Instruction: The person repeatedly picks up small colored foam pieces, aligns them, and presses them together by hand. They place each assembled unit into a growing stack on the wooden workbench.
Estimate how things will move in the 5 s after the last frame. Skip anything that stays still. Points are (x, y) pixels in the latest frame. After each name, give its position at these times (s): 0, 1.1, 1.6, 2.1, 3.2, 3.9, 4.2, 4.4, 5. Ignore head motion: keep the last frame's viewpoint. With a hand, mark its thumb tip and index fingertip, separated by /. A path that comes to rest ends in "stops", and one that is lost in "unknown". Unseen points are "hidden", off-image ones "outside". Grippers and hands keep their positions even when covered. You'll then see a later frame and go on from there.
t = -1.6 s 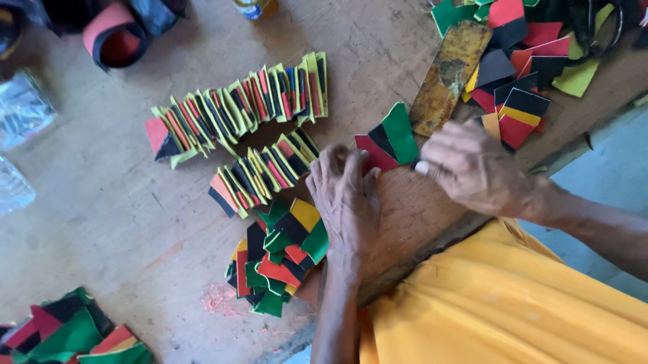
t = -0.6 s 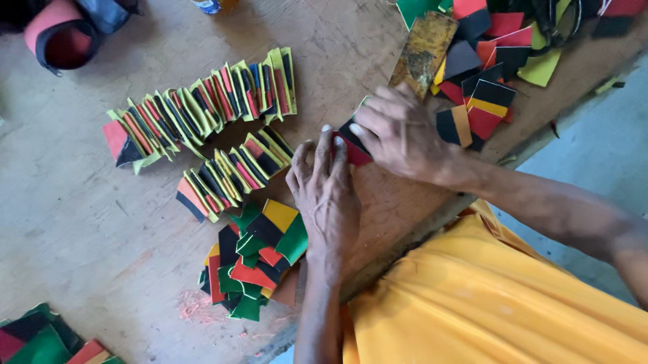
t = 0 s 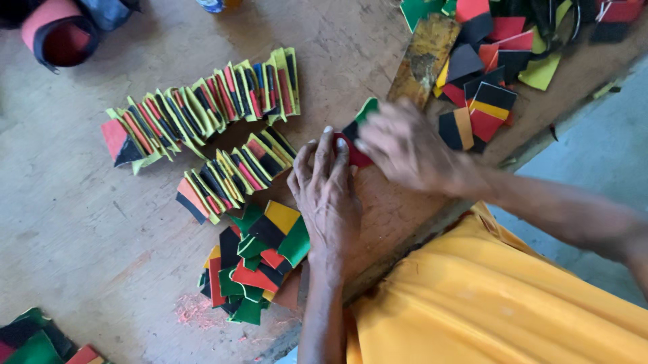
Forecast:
maroon, black and green foam piece: (353, 135) (365, 142) (364, 153) (337, 227) (324, 244) stops
small black strip: hidden (353, 75) (368, 68) stops
yellow and black foam piece: hidden hidden hidden hidden hidden (311, 89) (347, 63) (349, 80) (357, 126)
green notched foam piece: hidden hidden hidden hidden hidden (289, 65) (331, 38) (356, 128) (377, 148)
left hand: (349, 168)/(340, 140) (353, 176)/(332, 134) (365, 170)/(329, 138) (324, 210)/(305, 179) (301, 126)/(275, 59) (275, 119)/(275, 70) (291, 131)/(284, 73) (328, 118)/(335, 90) (353, 141)/(350, 119)
right hand: (360, 147)/(372, 144) (349, 82)/(374, 76) (375, 138)/(364, 124) (358, 216)/(341, 201) (292, 99)/(290, 75) (315, 72)/(306, 68) (364, 62)/(360, 44) (384, 131)/(373, 119) (400, 138)/(376, 130)

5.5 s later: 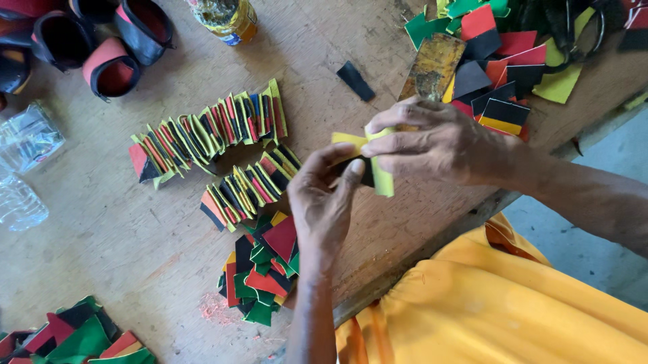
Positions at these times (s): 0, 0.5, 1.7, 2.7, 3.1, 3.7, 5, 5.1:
yellow and black foam piece: (354, 164) (336, 153) (332, 147) (331, 146) (331, 146) (332, 148) (325, 142) (326, 143)
green notched foam piece: (381, 162) (380, 121) (361, 133) (361, 133) (362, 134) (362, 134) (356, 124) (357, 125)
left hand: (357, 163)/(352, 147) (338, 156)/(323, 139) (333, 152)/(319, 132) (342, 156)/(321, 132) (337, 155)/(323, 135) (338, 156)/(326, 137) (352, 160)/(325, 132) (352, 160)/(326, 133)
right hand: (397, 166)/(384, 161) (394, 137)/(380, 109) (387, 162)/(358, 110) (387, 163)/(359, 112) (387, 161)/(362, 113) (388, 162)/(360, 114) (365, 156)/(356, 110) (368, 155)/(361, 116)

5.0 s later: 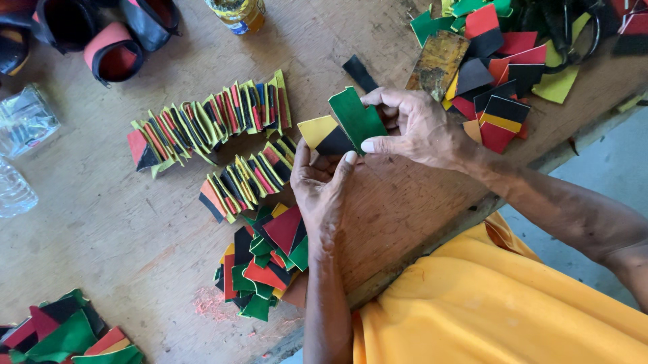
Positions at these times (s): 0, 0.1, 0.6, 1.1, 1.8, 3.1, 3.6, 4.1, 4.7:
yellow and black foam piece: (326, 135) (327, 136) (324, 140) (323, 135) (329, 143) (329, 145) (336, 155) stops
green notched foam piece: (357, 118) (358, 120) (356, 125) (353, 117) (358, 127) (361, 134) (369, 148) (363, 147) (367, 152)
left hand: (353, 154)/(326, 126) (353, 154)/(327, 127) (353, 152)/(330, 131) (348, 152)/(330, 129) (349, 148)/(341, 135) (348, 149)/(333, 131) (349, 150)/(334, 131) (338, 147)/(325, 128) (344, 147)/(326, 127)
right hand: (366, 150)/(358, 105) (368, 150)/(361, 112) (358, 152)/(357, 124) (365, 146)/(356, 117) (364, 148)/(357, 130) (358, 147)/(354, 127) (358, 140)/(360, 124) (350, 140)/(355, 128) (353, 143)/(355, 131)

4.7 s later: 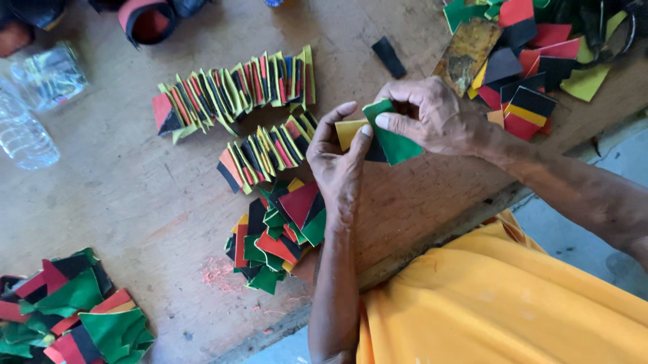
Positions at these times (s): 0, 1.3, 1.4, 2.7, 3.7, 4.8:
small black strip: (389, 58) (389, 58) (389, 58) (395, 46) hidden hidden
yellow and black foam piece: (356, 138) (346, 114) (349, 111) (383, 128) (377, 122) (380, 128)
green notched foam piece: (392, 133) (377, 98) (381, 97) (410, 118) (392, 95) (403, 117)
left hand: (369, 127)/(352, 106) (359, 117)/(352, 102) (362, 120)/(352, 103) (384, 145)/(362, 105) (379, 147)/(373, 125) (381, 148)/(371, 128)
right hand: (379, 123)/(381, 111) (387, 119)/(383, 108) (387, 115)/(384, 108) (399, 48)/(415, 39) (387, 121)/(388, 103) (411, 160)/(420, 153)

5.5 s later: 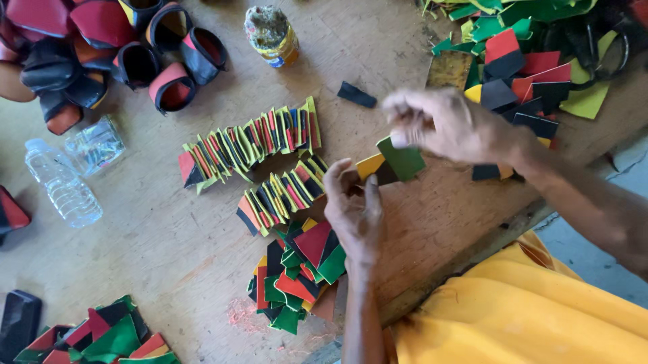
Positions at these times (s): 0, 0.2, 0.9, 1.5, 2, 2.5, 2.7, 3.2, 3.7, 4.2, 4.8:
yellow and black foam piece: (377, 169) (373, 174) (355, 181) (348, 177) (364, 195) (348, 253) stops
green notched foam piece: (401, 159) (396, 158) (381, 166) (372, 158) (376, 171) (325, 235) (323, 231) (324, 235) (324, 239) stops
left hand: (375, 178)/(351, 162) (373, 179)/(356, 166) (365, 176)/(339, 159) (334, 175)/(322, 158) (332, 190)/(320, 174) (299, 225)/(283, 215) (302, 211)/(286, 199) (357, 231)/(359, 212) (325, 216)/(314, 202) (312, 173)/(270, 124) (318, 150)/(292, 94)
right hand: (397, 137)/(387, 111) (402, 169)/(388, 147) (401, 181)/(383, 157) (390, 161)/(377, 144) (391, 172)/(377, 162) (358, 241)/(337, 228) (353, 237)/(337, 223) (351, 184)/(347, 175) (355, 160)/(350, 151) (314, 144)/(307, 123) (343, 119)/(332, 106)

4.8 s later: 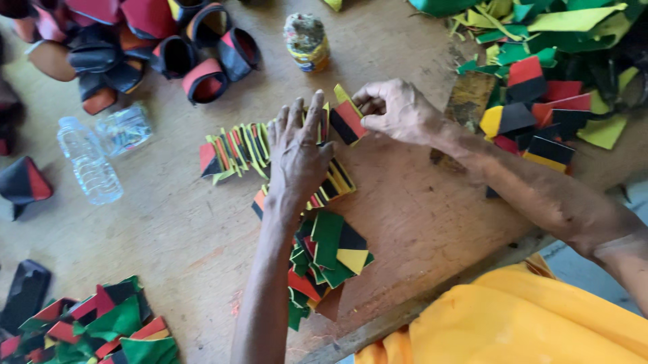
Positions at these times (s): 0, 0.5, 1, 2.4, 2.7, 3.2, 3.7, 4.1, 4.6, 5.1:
red and black foam piece: (347, 122) (383, 143) (394, 162) (385, 167) (387, 170) (384, 168) stops
green tapered foam piece: (342, 95) (387, 138) (416, 174) (411, 149) (411, 148) (410, 150) (411, 152) (409, 152) stops
left hand: (333, 148)/(315, 91) (384, 144)/(378, 126) (394, 170)/(377, 139) (381, 169)/(382, 159) (382, 168)/(382, 154) (393, 172)/(382, 163) (395, 173)/(385, 160) stops
right hand: (361, 121)/(351, 107) (401, 159)/(394, 141) (419, 172)/(409, 164) (417, 165)/(411, 145) (418, 165)/(412, 148) (421, 169)/(413, 142) (424, 159)/(410, 144) (422, 161)/(409, 144) (415, 166)/(404, 147) (415, 172)/(406, 147)

